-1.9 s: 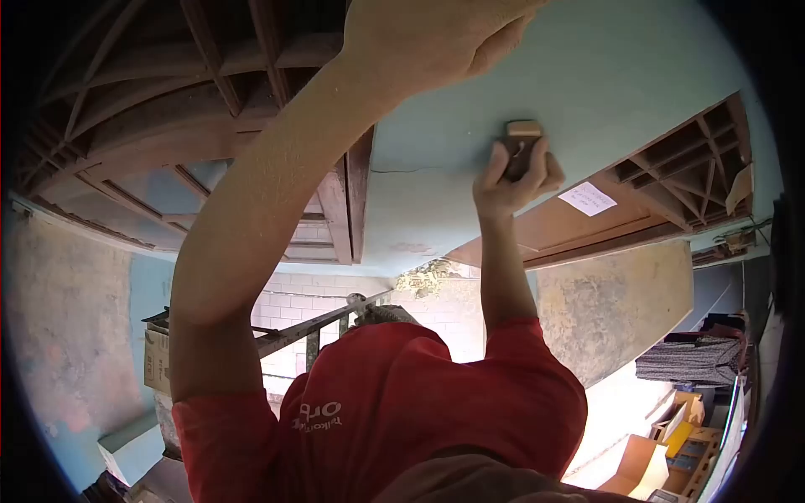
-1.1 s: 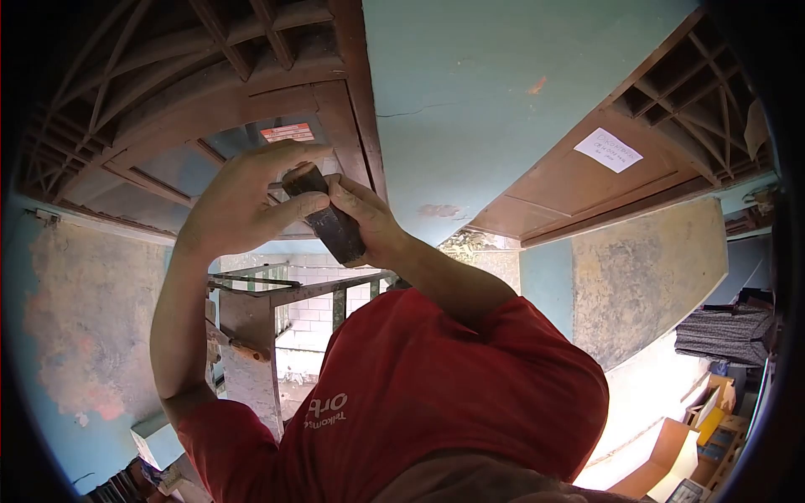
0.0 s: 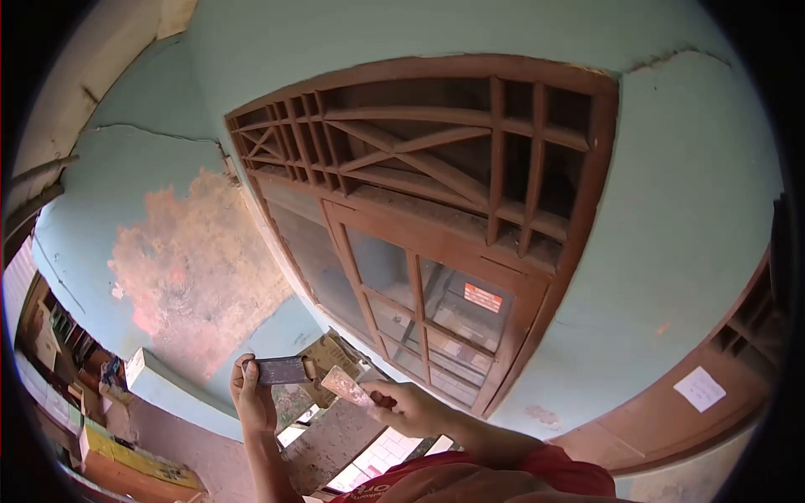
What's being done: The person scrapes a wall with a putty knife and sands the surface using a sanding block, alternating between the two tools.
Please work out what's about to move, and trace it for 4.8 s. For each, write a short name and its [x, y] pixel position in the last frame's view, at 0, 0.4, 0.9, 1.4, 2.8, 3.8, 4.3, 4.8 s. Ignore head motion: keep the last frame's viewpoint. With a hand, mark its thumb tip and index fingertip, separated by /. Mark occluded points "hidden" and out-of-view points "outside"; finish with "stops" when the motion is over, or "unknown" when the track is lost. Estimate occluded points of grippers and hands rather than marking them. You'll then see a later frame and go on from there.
wooden sanding block with dark sandpaper: [282, 370] [362, 382] [506, 365] [585, 304] [572, 322] stops
putty knife with wooden handle: [356, 392] [577, 330] [619, 333] [625, 333] [631, 325] [620, 334] [624, 328] [624, 328]
left hand: [252, 362]/[253, 357] [347, 335]/[362, 334] [525, 339]/[521, 333] [593, 310]/[613, 269] [573, 319]/[600, 287] [566, 317]/[597, 287] stops
right hand: [372, 411]/[357, 387] [574, 335]/[564, 332] [620, 328]/[604, 332] [625, 327]/[607, 334] [631, 317]/[617, 326] [620, 326]/[607, 333] [624, 319]/[613, 327] [620, 318]/[611, 325]

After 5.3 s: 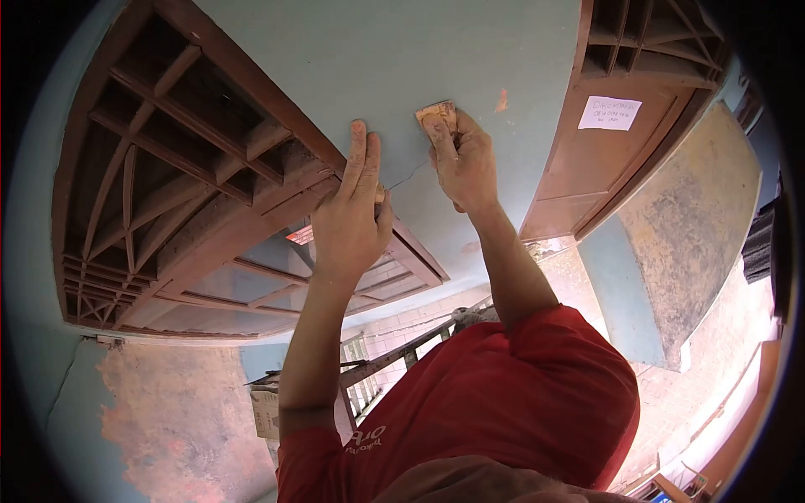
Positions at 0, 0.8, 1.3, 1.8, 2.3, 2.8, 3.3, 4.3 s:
putty knife with wooden handle: [440, 128] [444, 144] [446, 142] [439, 132] [440, 148] [441, 146] [431, 130] [472, 155]
left hand: [381, 196]/[375, 138] [377, 128]/[412, 75] unknown
right hand: [434, 126]/[432, 136] [437, 135]/[435, 149] [438, 142]/[438, 152] [434, 131]/[431, 139] [430, 138]/[431, 151] [435, 148]/[435, 158] [425, 127]/[422, 138] [479, 148]/[465, 164]

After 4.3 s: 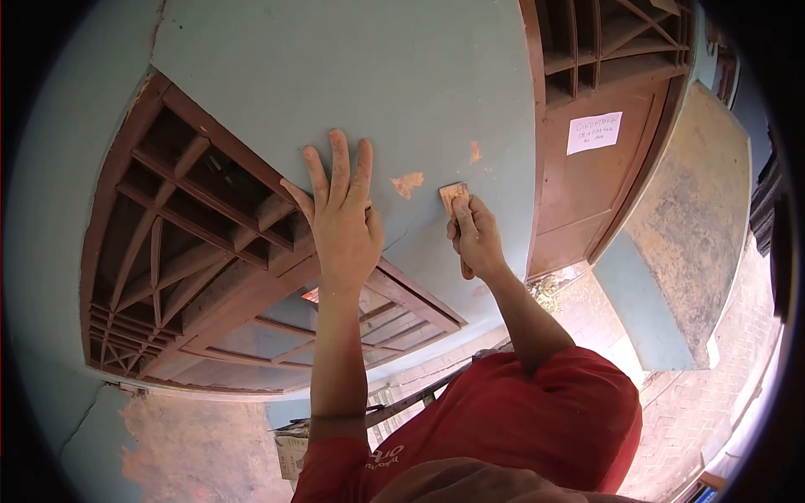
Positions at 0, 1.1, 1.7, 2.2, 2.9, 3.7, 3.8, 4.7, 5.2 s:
putty knife with wooden handle: [457, 206] [462, 185] [472, 168] [474, 200] [472, 193] [465, 188] [463, 175] [455, 185] [452, 188]
right hand: [462, 198]/[453, 215] [461, 177]/[458, 204] [473, 163]/[469, 189] [471, 184]/[468, 211] [473, 183]/[472, 210] [462, 181]/[457, 201] [461, 165]/[457, 189] [451, 181]/[456, 201] [447, 181]/[453, 203]

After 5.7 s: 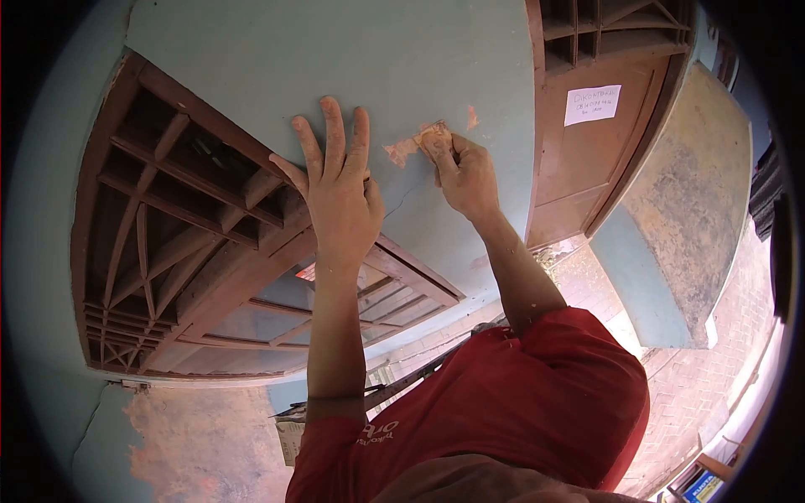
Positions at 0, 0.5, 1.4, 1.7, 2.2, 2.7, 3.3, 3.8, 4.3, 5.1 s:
putty knife with wooden handle: [436, 145] [444, 170] [447, 165] [448, 167] [447, 155] [435, 146] [436, 146] [443, 217] [491, 272] [487, 274]
left hand: [357, 174]/[364, 112] [357, 174]/[363, 114] [359, 175]/[364, 114] [358, 173]/[365, 114] [354, 176]/[368, 111] [355, 176]/[364, 112] [353, 176]/[361, 111] [353, 177]/[366, 109] [460, 232]/[484, 198] [295, 358]/[282, 318]
right hand: [431, 140]/[431, 159] [436, 159]/[437, 182] [438, 152]/[441, 178] [442, 153]/[443, 180] [440, 151]/[440, 175] [430, 144]/[430, 160] [429, 141]/[434, 162] [436, 213]/[445, 231] [480, 275]/[487, 274] [475, 274]/[489, 267]

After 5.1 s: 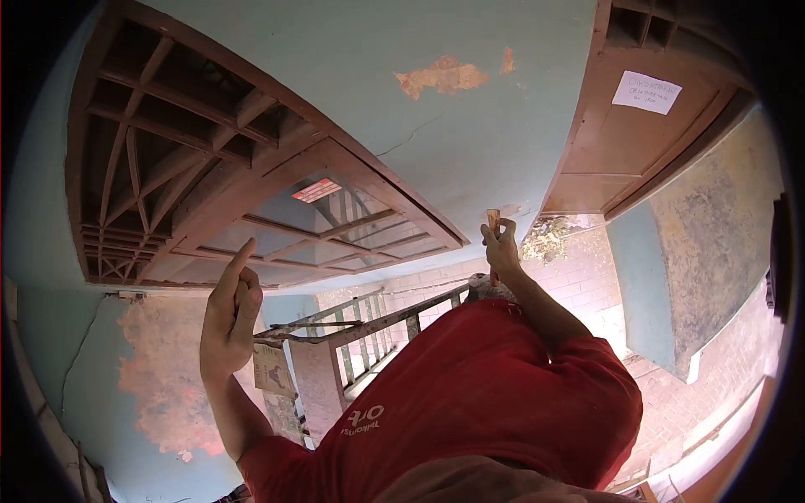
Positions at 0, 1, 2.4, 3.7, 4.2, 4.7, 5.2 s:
putty knife with wooden handle: [494, 230] [461, 219] [506, 202] outside [516, 96] [477, 116] [506, 44]
left hand: [265, 291]/[260, 247] [314, 374]/[305, 362] unknown
right hand: [481, 227]/[498, 224] [449, 222]/[465, 213] [501, 212]/[502, 195] unknown

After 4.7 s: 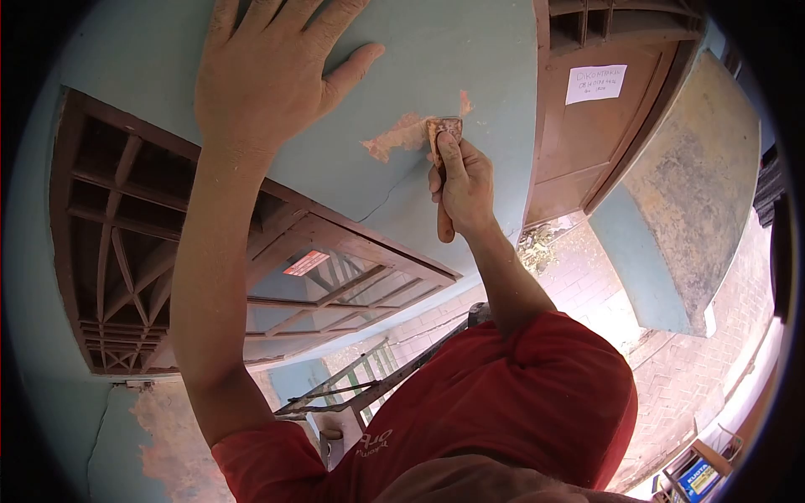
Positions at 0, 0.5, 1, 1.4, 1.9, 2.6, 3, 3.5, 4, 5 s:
putty knife with wooden handle: [444, 163] [458, 88] [432, 157] [440, 176] [440, 166] [449, 159] [455, 172] [467, 171] [469, 172] [475, 167]
right hand: [446, 134]/[430, 160] [466, 55]/[436, 87] [430, 119]/[418, 147] [438, 143]/[427, 173] [436, 133]/[426, 160] [447, 122]/[438, 151] [454, 134]/[443, 162] [465, 134]/[459, 163] [464, 136]/[458, 164] [470, 132]/[464, 162]

